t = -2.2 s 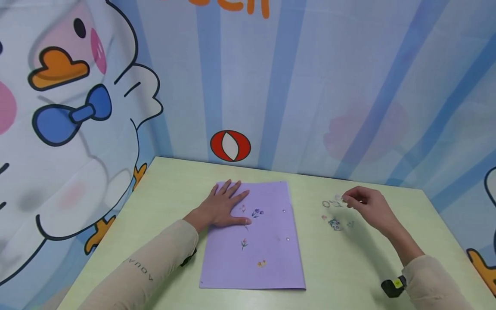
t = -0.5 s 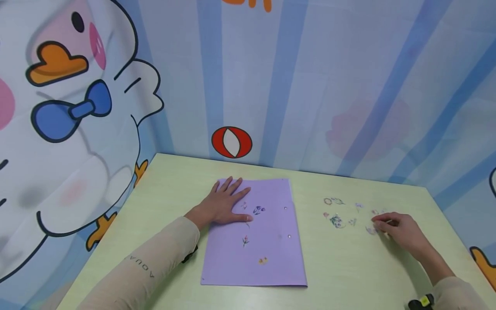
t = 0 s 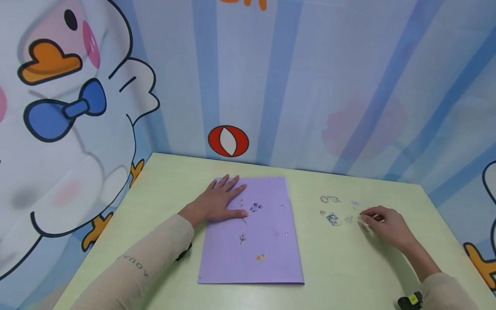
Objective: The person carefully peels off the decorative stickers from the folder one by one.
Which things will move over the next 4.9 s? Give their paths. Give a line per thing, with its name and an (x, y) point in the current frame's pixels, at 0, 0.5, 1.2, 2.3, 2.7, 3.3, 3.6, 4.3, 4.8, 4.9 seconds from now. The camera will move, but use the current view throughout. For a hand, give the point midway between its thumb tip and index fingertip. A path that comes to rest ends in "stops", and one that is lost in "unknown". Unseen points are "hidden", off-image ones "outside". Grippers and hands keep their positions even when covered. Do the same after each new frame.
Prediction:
right hand: (352, 211) (318, 201) (271, 197) (255, 202) stops

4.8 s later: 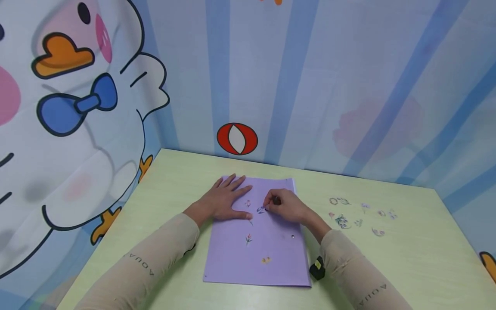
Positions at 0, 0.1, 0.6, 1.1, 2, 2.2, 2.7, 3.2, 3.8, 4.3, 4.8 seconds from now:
blue pansy sticker: (261, 209) (262, 209) (264, 208) (266, 206) (275, 204) (289, 203) (330, 204) (367, 208) (394, 223) (394, 229) (393, 229)
right hand: (264, 202) (264, 202) (266, 200) (267, 201) (277, 197) (289, 196) (325, 196) (359, 200) (384, 215) (382, 220) (382, 220)

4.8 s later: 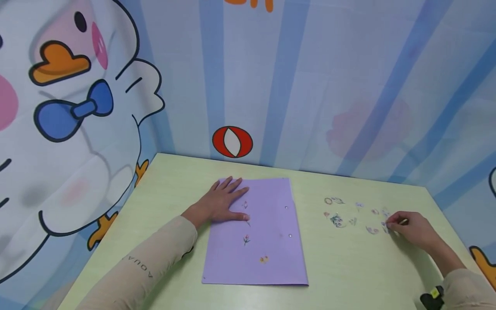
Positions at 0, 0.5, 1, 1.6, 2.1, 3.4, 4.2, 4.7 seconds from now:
right hand: (376, 218) (377, 217) (378, 216) (365, 209) (340, 198) (272, 194) (249, 192) (247, 198)

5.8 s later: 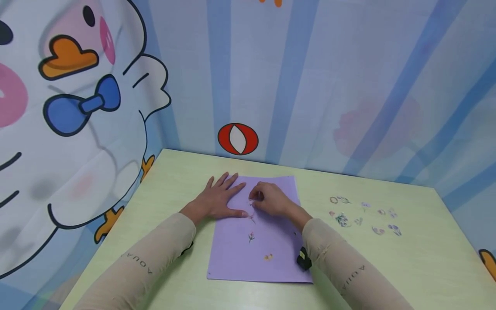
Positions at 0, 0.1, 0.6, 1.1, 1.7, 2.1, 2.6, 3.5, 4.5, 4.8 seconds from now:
small pink blossom sticker: (251, 202) (251, 202) (251, 202) (252, 202) (251, 202) (252, 204) (256, 205) (314, 194) (334, 227) (338, 234)
right hand: (251, 197) (251, 197) (251, 197) (251, 196) (251, 198) (252, 198) (258, 199) (309, 190) (329, 219) (328, 224)

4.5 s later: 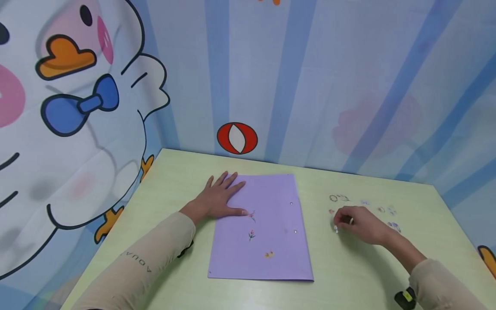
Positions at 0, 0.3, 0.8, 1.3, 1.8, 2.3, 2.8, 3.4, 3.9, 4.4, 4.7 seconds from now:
right hand: (329, 218) (328, 223) (324, 218) (301, 206) (271, 198) (252, 206) (252, 211) (253, 211) (255, 209) stops

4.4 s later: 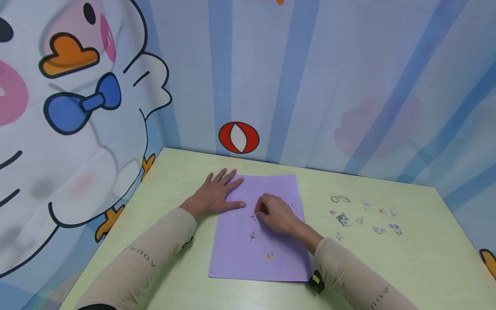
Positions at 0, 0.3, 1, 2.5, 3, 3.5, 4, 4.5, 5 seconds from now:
thin pink flower stem sticker: (253, 216) (253, 216) (269, 210) (313, 201) (336, 215) (351, 231) (354, 237) (354, 238) hidden
right hand: (256, 208) (256, 208) (270, 202) (311, 198) (334, 210) (346, 223) (348, 227) (347, 223) (328, 214)

